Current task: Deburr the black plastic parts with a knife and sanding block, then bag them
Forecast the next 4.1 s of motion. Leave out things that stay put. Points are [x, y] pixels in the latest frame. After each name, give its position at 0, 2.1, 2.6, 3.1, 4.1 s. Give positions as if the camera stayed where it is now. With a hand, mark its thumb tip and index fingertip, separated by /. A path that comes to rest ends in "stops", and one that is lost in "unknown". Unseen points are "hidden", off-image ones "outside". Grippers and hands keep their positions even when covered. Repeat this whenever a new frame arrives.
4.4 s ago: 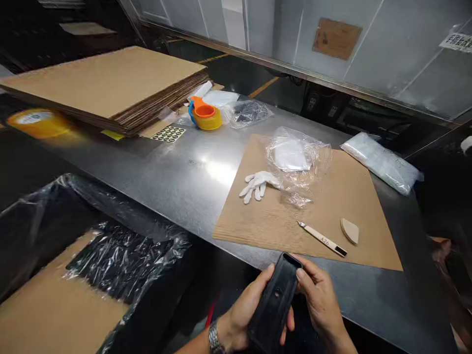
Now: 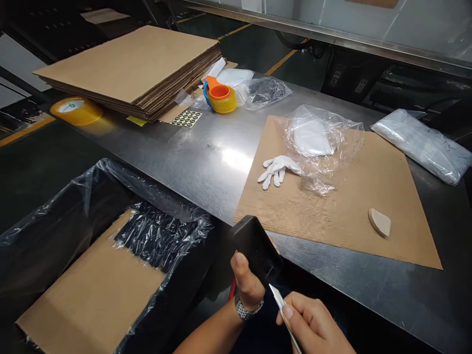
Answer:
black rectangular plastic shell: hidden [262, 249] hidden hidden [288, 269]
cream utility knife: [287, 321] [296, 294] [297, 287] [307, 286] [306, 327]
right hand: [277, 306]/[280, 332] [299, 301]/[287, 291] [283, 295]/[283, 301] [290, 286]/[283, 294] [292, 316]/[281, 321]

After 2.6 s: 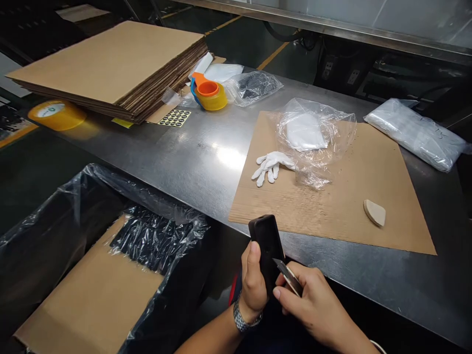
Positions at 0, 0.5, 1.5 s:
cream utility knife: [293, 281] [302, 280] [302, 320]
right hand: [280, 290]/[280, 296] [286, 281]/[279, 289] [289, 310]/[277, 316]

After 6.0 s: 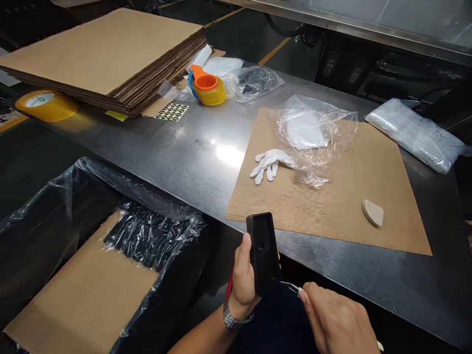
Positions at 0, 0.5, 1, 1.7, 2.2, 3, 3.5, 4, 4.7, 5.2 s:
black rectangular plastic shell: hidden hidden [264, 250] [276, 255] [284, 263] [286, 282] [286, 283] [283, 278] [285, 280] [286, 272]
cream utility knife: [304, 294] [301, 293] [306, 313] [335, 214] [344, 219] stops
right hand: [305, 296]/[311, 313] [302, 295]/[309, 311] [297, 283]/[294, 319] [328, 219]/[326, 209] [272, 294]/[270, 282] [306, 250]/[296, 244] [307, 262]/[301, 238] [298, 284]/[304, 239] [317, 238]/[308, 253] [317, 241]/[303, 237]

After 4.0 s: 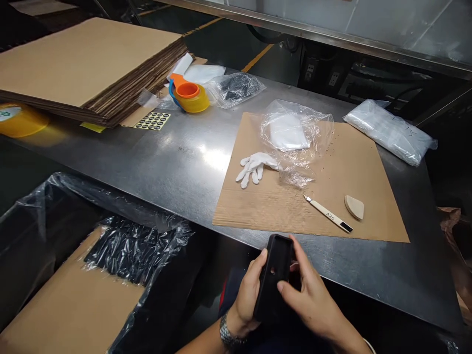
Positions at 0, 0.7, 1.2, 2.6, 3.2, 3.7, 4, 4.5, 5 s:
black rectangular plastic shell: [274, 278] [275, 281] [277, 272] [292, 220] [292, 220] [292, 220] [292, 220] [292, 219] [294, 243]
small clear plastic bag: hidden hidden hidden [287, 131] [304, 174] [299, 176] [295, 183] [278, 194] [285, 203]
right hand: [283, 281]/[289, 237] [300, 235]/[293, 250] [299, 238]/[288, 235] [294, 134]/[295, 132] [311, 170]/[309, 176] [302, 186]/[314, 195] [301, 190]/[309, 200] [301, 226]/[303, 233] [305, 248]/[299, 256]

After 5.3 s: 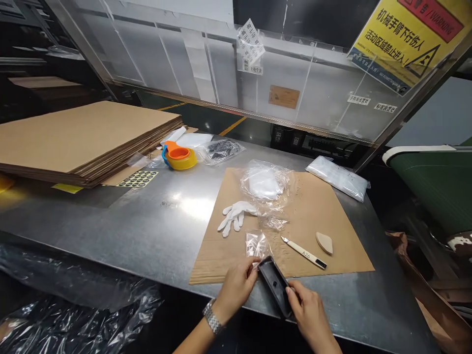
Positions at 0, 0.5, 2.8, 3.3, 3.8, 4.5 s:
black rectangular plastic shell: [275, 286] [278, 272] hidden hidden hidden hidden
beige wedge sanding block: [324, 243] [324, 243] [324, 243] [324, 243] [324, 243] [289, 304]
small clear plastic bag: [257, 247] [276, 267] hidden hidden hidden hidden
black rectangular plastic shell: hidden hidden outside outside [274, 263] [270, 315]
left hand: [256, 267]/[262, 262] [279, 293]/[289, 288] unknown
right hand: [287, 288]/[282, 291] [295, 279]/[292, 278] outside outside [307, 280]/[304, 254] [299, 323]/[280, 287]

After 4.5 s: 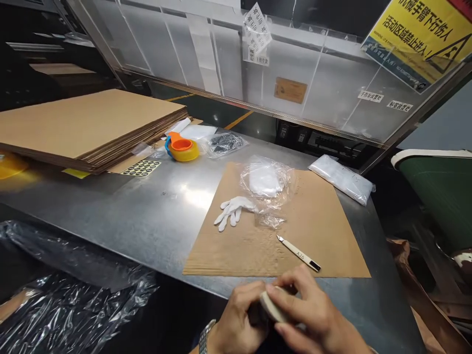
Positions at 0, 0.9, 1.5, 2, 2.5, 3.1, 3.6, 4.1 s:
beige wedge sanding block: [273, 308] [282, 329] [266, 302] [255, 338] [262, 340] [314, 239] stops
black rectangular plastic shell: [258, 313] [256, 291] [260, 316] [267, 295] [257, 299] [263, 315] [266, 326] [263, 328]
left hand: [272, 314]/[278, 316] [258, 275]/[266, 268] [250, 278]/[275, 272] [263, 275]/[270, 263] [251, 268]/[264, 278] [267, 301]/[268, 276] [268, 316]/[271, 288] [265, 318]/[270, 291]
right hand: [281, 330]/[262, 292] [286, 327]/[288, 296] [279, 310]/[263, 286] [259, 346]/[245, 324] [266, 347]/[257, 338] [310, 244]/[310, 234] [279, 301]/[274, 297] [275, 304]/[276, 306]

